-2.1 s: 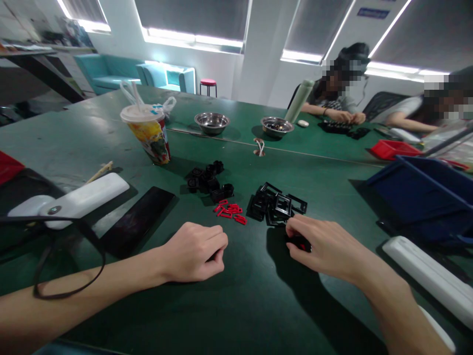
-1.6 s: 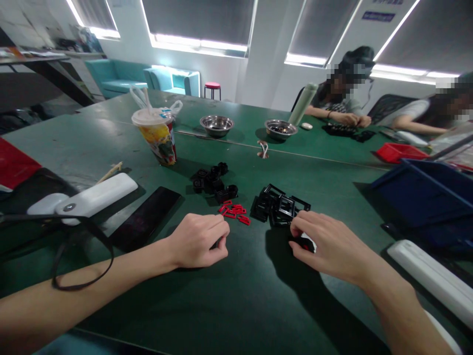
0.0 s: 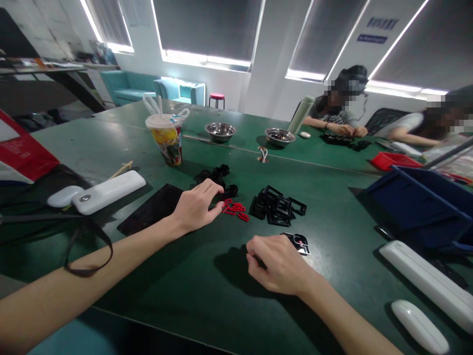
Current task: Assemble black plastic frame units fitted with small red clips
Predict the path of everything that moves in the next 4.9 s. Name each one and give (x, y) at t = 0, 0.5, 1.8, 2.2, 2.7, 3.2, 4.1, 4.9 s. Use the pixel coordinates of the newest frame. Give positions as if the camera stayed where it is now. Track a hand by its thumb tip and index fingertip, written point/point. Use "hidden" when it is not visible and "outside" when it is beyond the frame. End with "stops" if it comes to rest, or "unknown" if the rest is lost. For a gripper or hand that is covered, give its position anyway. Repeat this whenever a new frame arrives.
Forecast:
rounded black plastic insert: hidden hidden (216, 191) (216, 191) (218, 194) (223, 216) (230, 240) (231, 243)
left hand: (220, 200)/(220, 194) (218, 198)/(220, 192) (217, 198)/(218, 188) (218, 198)/(219, 186) (219, 200)/(223, 189) (225, 223)/(227, 211) (231, 252)/(234, 237) (239, 258)/(240, 226)
right hand: (254, 253)/(252, 261) (251, 252)/(250, 259) (248, 253)/(247, 257) (249, 253)/(248, 257) (249, 253)/(249, 259) (250, 251)/(248, 256) (252, 248)/(242, 240) (252, 247)/(240, 237)

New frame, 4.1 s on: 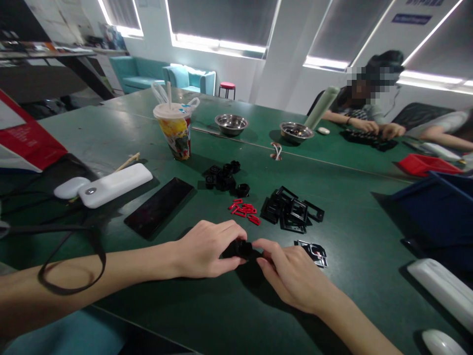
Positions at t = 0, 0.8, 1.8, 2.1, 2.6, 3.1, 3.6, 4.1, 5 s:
rounded black plastic insert: (241, 248) (243, 253) (248, 250) (246, 249) (249, 251) (250, 252) (253, 253) (253, 253) (253, 257)
left hand: (241, 258)/(243, 243) (249, 268)/(251, 232) (241, 245)/(251, 231) (246, 255)/(251, 229) (243, 257)/(251, 229) (251, 259)/(250, 227) (248, 256)/(251, 232) (247, 253)/(250, 230) (244, 247)/(250, 234)
right hand: (264, 256)/(253, 247) (264, 256)/(250, 243) (261, 257)/(252, 245) (260, 259)/(247, 238) (260, 258)/(252, 246) (258, 261)/(248, 241) (254, 261)/(255, 249) (260, 262)/(249, 246) (252, 264)/(254, 253)

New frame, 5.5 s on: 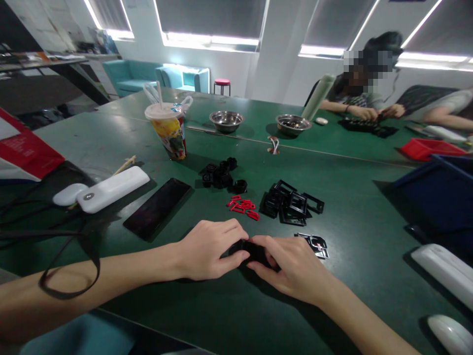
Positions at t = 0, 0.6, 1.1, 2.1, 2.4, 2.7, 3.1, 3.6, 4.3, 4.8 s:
left hand: (246, 252)/(247, 245) (242, 248)/(246, 246) (242, 248)/(246, 246) (242, 249)/(246, 247) (241, 248)/(246, 247) (241, 245)/(246, 246) (240, 243)/(245, 245) (241, 243)/(244, 245) (248, 268)/(248, 244) (244, 261)/(247, 247)
right hand: (251, 260)/(250, 245) (258, 252)/(253, 248) (259, 250)/(252, 248) (258, 252)/(253, 249) (258, 252)/(252, 249) (258, 252)/(252, 249) (257, 250)/(251, 248) stops

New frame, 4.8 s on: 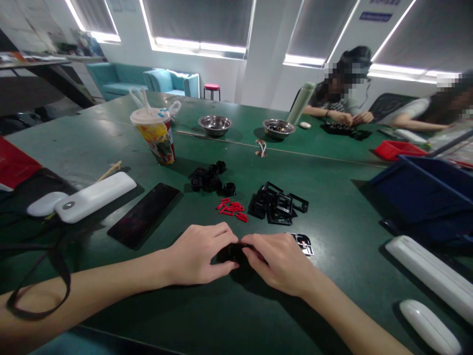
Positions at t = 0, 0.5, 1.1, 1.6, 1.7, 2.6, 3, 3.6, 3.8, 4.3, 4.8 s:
rectangular black plastic frame: (284, 205) (284, 205) (284, 205) (285, 205) (285, 205) (283, 205) (283, 205) (287, 205) (290, 204) (299, 201) (297, 198)
right hand: (246, 248)/(243, 249) (260, 236)/(258, 233) (295, 203)/(295, 201) (294, 198)/(294, 200) (293, 197)/(294, 199) (286, 201)/(290, 198) (285, 201)/(289, 200) (288, 198)/(293, 203) (292, 196)/(296, 203) (306, 199)/(302, 189) (300, 198)/(303, 190)

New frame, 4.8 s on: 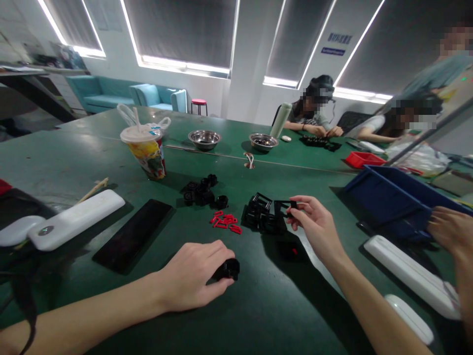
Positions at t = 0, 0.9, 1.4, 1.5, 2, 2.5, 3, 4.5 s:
rectangular black plastic frame: (285, 208) (282, 206) (268, 224) (267, 225) (254, 235) (241, 250) (239, 256) (233, 267)
left hand: (227, 279)/(232, 263) (228, 279)/(232, 263) (228, 278)/(231, 260) (228, 278)/(230, 261) (232, 272)/(231, 236) (228, 264)/(233, 236) (227, 268)/(231, 243) (227, 280)/(225, 261)
right hand: (288, 208)/(290, 200) (288, 218)/(292, 201) (275, 240)/(276, 215) (274, 242)/(274, 217) (261, 251)/(262, 226) (249, 264)/(249, 239) (242, 271)/(240, 245) (239, 281)/(236, 258)

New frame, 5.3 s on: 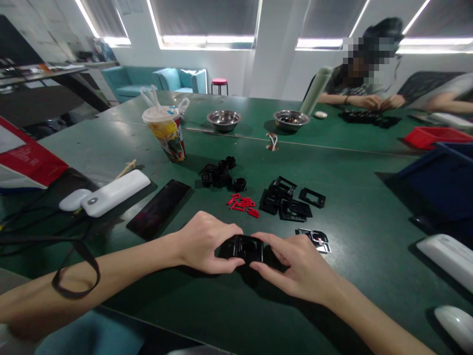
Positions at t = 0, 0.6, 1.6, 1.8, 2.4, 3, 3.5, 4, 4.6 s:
left hand: (242, 259)/(240, 240) (240, 258)/(238, 240) (240, 258)/(239, 241) (240, 258)/(239, 240) (239, 258)/(239, 241) (240, 234)/(243, 226) (243, 241)/(244, 235) (245, 240)/(246, 240) (247, 244)/(247, 243)
right hand: (253, 261)/(249, 239) (254, 261)/(249, 239) (254, 261)/(251, 239) (254, 261)/(250, 239) (254, 261)/(250, 240) (254, 261)/(251, 238) (254, 262)/(250, 236) (250, 260)/(246, 238) (252, 251)/(249, 245)

